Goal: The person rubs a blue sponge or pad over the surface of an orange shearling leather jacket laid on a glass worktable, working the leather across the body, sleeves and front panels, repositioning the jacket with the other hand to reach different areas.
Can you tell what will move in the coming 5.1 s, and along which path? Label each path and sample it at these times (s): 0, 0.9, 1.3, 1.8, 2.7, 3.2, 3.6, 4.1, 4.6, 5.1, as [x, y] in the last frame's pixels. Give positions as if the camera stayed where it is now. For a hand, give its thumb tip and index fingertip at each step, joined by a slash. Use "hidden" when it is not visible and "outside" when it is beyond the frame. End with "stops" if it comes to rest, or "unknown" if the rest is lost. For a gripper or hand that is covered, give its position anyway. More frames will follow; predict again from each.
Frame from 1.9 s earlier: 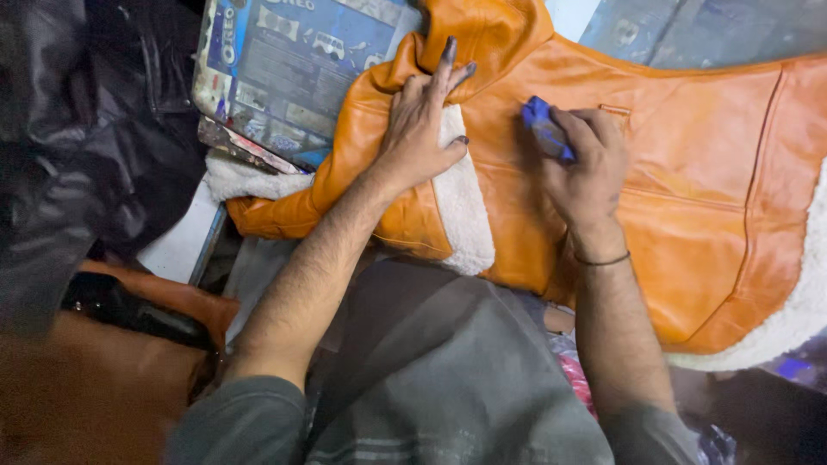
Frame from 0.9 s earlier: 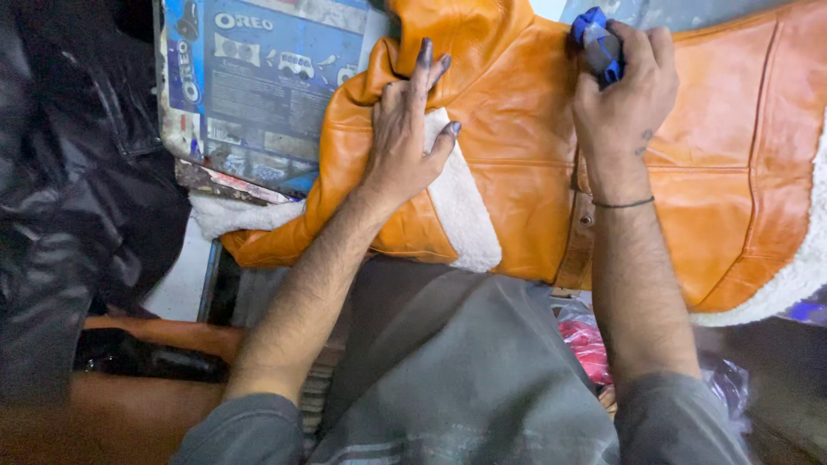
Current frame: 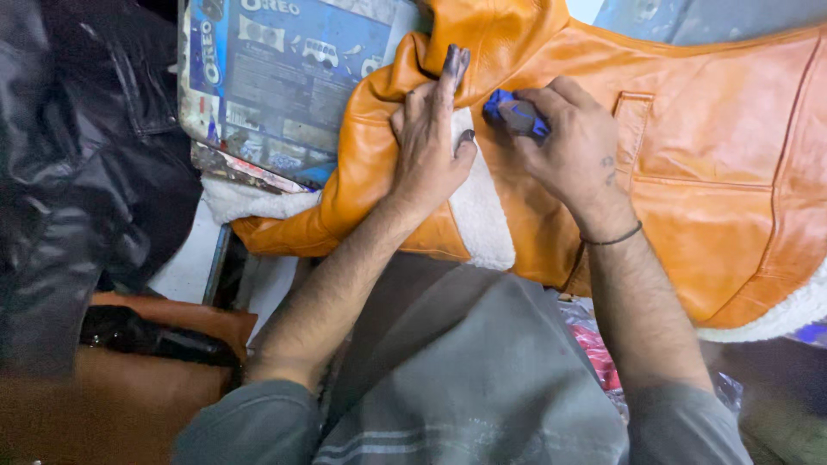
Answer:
orange shearling leather jacket: [549, 213] [560, 211] [564, 214] [564, 211] [556, 210] [549, 209] [608, 207] [563, 218] [582, 219] [578, 206]
blue sponge pad: [517, 115] [504, 128] [508, 152] [536, 99] [564, 114] [549, 100] [502, 117] [538, 116] [552, 139] [587, 151]
left hand: [465, 141]/[447, 61] [473, 139]/[462, 54] [474, 138]/[464, 52] [476, 139]/[466, 52] [485, 106]/[476, 48] [464, 90]/[474, 36] [462, 90]/[473, 37] [457, 90]/[468, 33] [503, 176]/[481, 131] [481, 168]/[477, 136]
right hand: [533, 116]/[536, 92] [523, 140]/[503, 125] [527, 157]/[502, 143] [536, 109]/[533, 92] [568, 122]/[576, 97] [549, 128]/[541, 94] [522, 132]/[525, 103] [572, 128]/[571, 98] [575, 143]/[559, 129] [605, 146]/[572, 150]

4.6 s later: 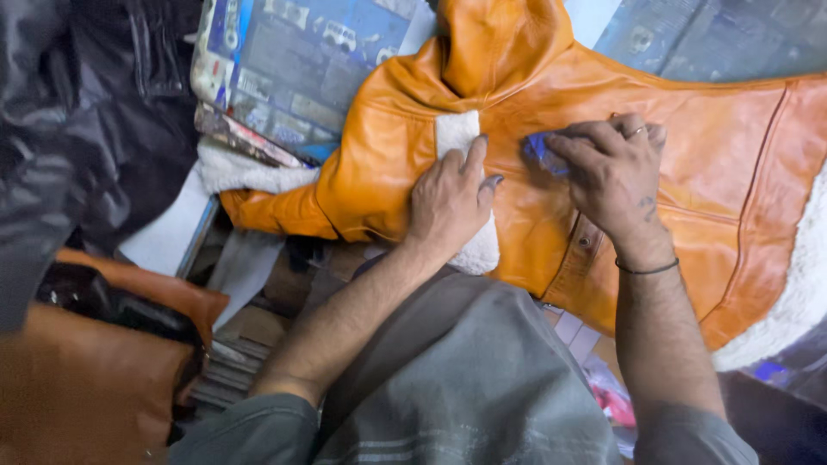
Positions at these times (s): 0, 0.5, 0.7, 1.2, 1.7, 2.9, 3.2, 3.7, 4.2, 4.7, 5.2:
orange shearling leather jacket: [566, 230] [563, 218] [565, 219] [588, 207] [553, 198] [543, 213] [555, 213] [556, 209] [577, 204] [559, 206] [516, 224]
blue sponge pad: [545, 152] [576, 168] [526, 156] [723, 156] [554, 166] [577, 78] [580, 166] [618, 183] [651, 134] [677, 120] [525, 104]
left hand: [495, 182]/[481, 136] [475, 173]/[477, 139] [466, 170]/[461, 136] [587, 203]/[590, 189] outside [542, 39]/[561, 6] [536, 41]/[552, 19] [611, 89]/[632, 17] [555, 165]/[574, 140] [522, 93]/[539, 65] [493, 44]/[514, 14]
right hand: [565, 160]/[552, 143] [593, 165]/[562, 165] [557, 162]/[535, 160] [712, 167]/[742, 137] [583, 175]/[568, 154] [565, 110]/[581, 68] [597, 196]/[598, 164] [632, 200]/[640, 183] [655, 160]/[664, 134] [645, 125]/[650, 118] [528, 139]/[533, 129]

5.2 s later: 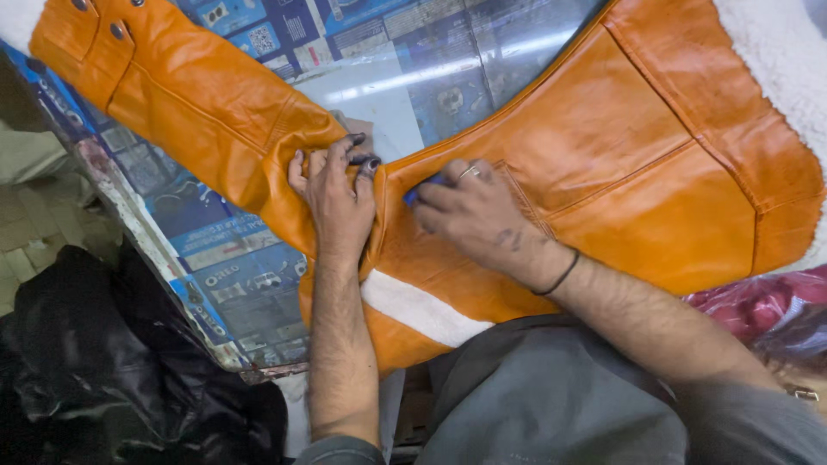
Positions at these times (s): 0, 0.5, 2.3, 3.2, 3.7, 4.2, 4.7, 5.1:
orange shearling leather jacket: [498, 278] [521, 261] [436, 113] [366, 159] [419, 175] stops
blue sponge pad: [421, 194] [563, 118] outside [777, 87] outside outside outside outside
left hand: [366, 169]/[359, 143] [373, 170]/[368, 154] [223, 45]/outside [363, 269]/[308, 284] [554, 124]/[526, 70] [579, 82]/[536, 24] [585, 76]/[541, 18] [596, 66]/[554, 7]
right hand: [447, 215]/[444, 206] [608, 122]/[584, 113] outside [785, 88]/[815, 55] outside outside outside outside

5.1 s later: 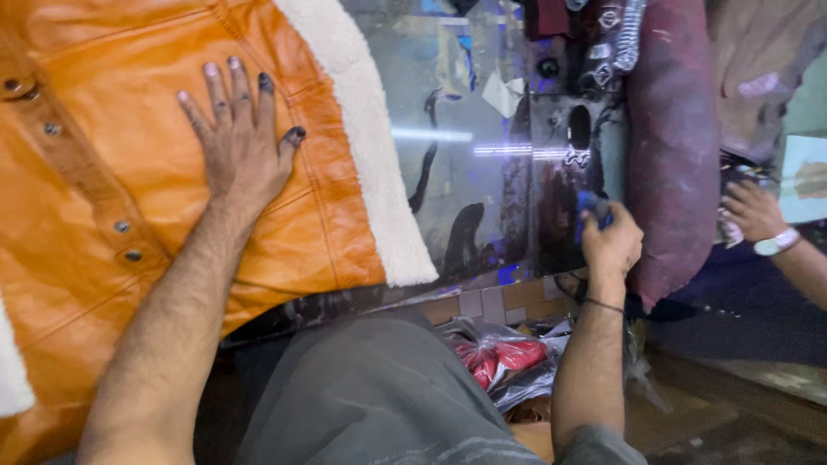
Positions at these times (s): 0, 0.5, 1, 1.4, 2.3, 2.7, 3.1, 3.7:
orange shearling leather jacket: [78, 181] [78, 181] [128, 200] [113, 202] [67, 193] [78, 190] [74, 186] [57, 173]
blue sponge pad: [592, 213] [607, 201] [493, 209] [386, 217] [368, 199] [357, 174] [226, 134] [257, 61]
left hand: [304, 133]/[266, 76] [310, 231]/[301, 179] [203, 55]/[196, 17] outside outside outside outside outside

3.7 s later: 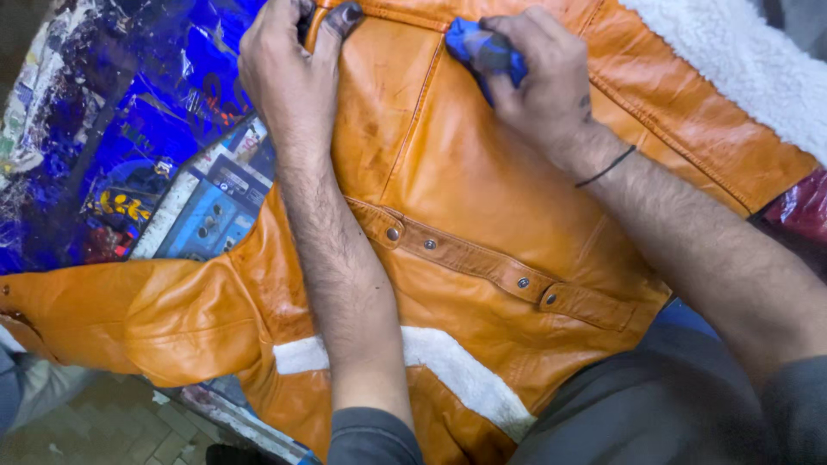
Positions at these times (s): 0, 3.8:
blue sponge pad: [485, 52] [523, 176]
left hand: [348, 14]/[308, 17] [291, 29]/[266, 32]
right hand: [478, 105]/[469, 82] [573, 175]/[555, 160]

